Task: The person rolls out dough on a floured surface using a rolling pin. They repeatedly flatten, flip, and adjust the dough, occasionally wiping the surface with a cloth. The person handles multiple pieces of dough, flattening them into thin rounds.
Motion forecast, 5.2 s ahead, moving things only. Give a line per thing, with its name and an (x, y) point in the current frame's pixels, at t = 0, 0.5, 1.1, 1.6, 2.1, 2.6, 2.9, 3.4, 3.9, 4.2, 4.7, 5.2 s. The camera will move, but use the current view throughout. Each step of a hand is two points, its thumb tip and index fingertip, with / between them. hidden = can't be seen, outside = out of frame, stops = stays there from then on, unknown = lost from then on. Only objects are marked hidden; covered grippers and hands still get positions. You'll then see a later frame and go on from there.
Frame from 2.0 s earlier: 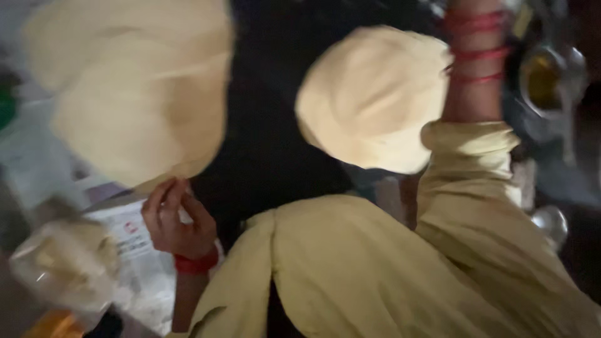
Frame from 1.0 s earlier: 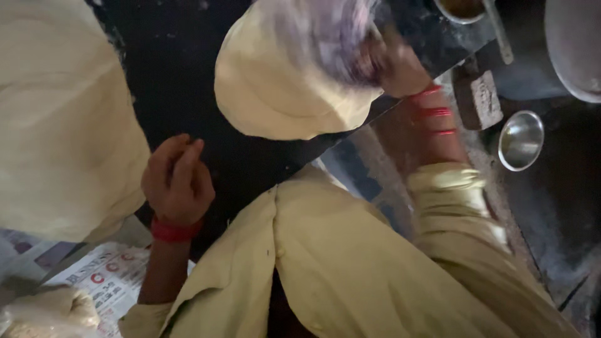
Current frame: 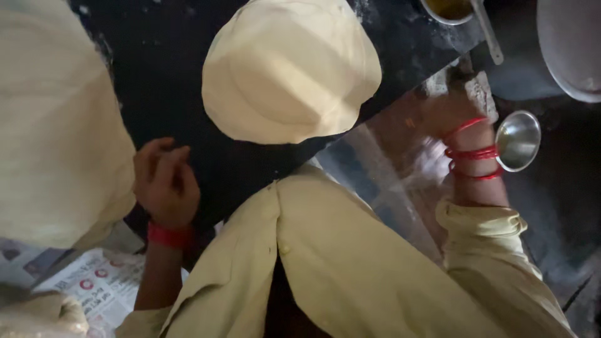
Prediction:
purple checked cloth: (430, 155) (334, 88) outside stops
thin dough round: (49, 161) (49, 161) (63, 159) (53, 201) (261, 103) (270, 67) (270, 67) (270, 67) (270, 67) (270, 67) (270, 67) hidden
thin dough round: hidden hidden hidden hidden (40, 170) (40, 170) (40, 170) (52, 156) (4, 158) outside (369, 70) (291, 56)
left hand: (181, 156)/(187, 145) (172, 176)/(167, 165) (67, 197)/(52, 187) (27, 205)/(23, 182) (249, 137)/(209, 101) (178, 191)/(143, 177) (155, 205)/(115, 193) (83, 181)/(48, 164) outside (11, 130)/outside (193, 147)/(154, 123) (178, 192)/(136, 184)
right hand: (408, 116)/(415, 110) (139, 14)/(139, 7) (104, 74)/(105, 68) (91, 253)/(54, 249) (263, 95)/(240, 62) (232, 113)/(212, 83) (84, 41)/(81, 31) (96, 38)/(96, 32) (34, 235)/outside (63, 117)/(33, 82) (332, 68)/(322, 27) (201, 143)/(178, 119)

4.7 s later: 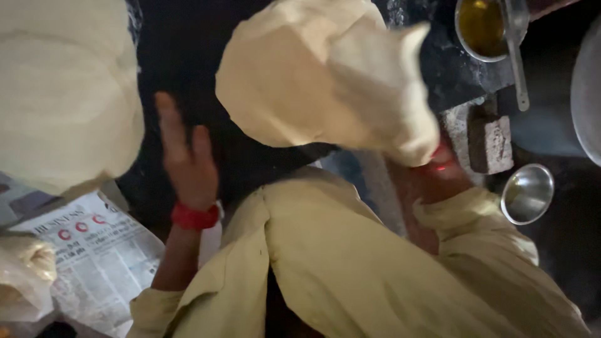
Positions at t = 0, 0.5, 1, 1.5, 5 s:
thin dough round: (385, 89) (314, 61) (314, 61) (314, 61) hidden
thin dough round: (58, 113) (58, 113) (79, 111) (56, 122) hidden
left hand: (198, 127)/(164, 96) (174, 167)/(136, 151) (78, 158)/(44, 143) (16, 129)/(4, 109) (171, 131)/(137, 107)
right hand: (349, 79)/(348, 38) (209, 126)/(191, 98) (107, 50)/(110, 44) (29, 184)/outside unknown

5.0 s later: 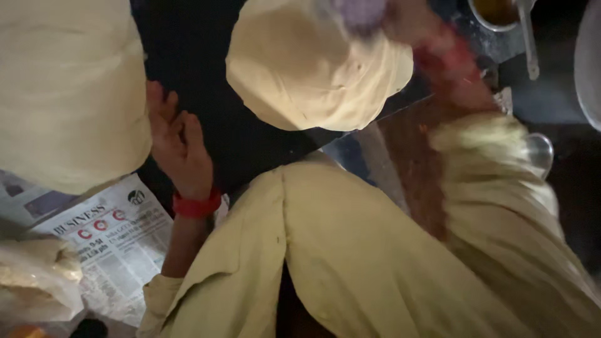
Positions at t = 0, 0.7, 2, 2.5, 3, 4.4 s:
purple checked cloth: hidden (579, 94) outside stops
thin dough round: hidden hidden (4, 26) (5, 14) (16, 61) (290, 31)
left hand: (184, 119)/(148, 94) (198, 95)/(173, 61) (143, 171)/(123, 152) (1, 55)/outside (52, 46)/(10, 12) (85, 156)/(100, 123)

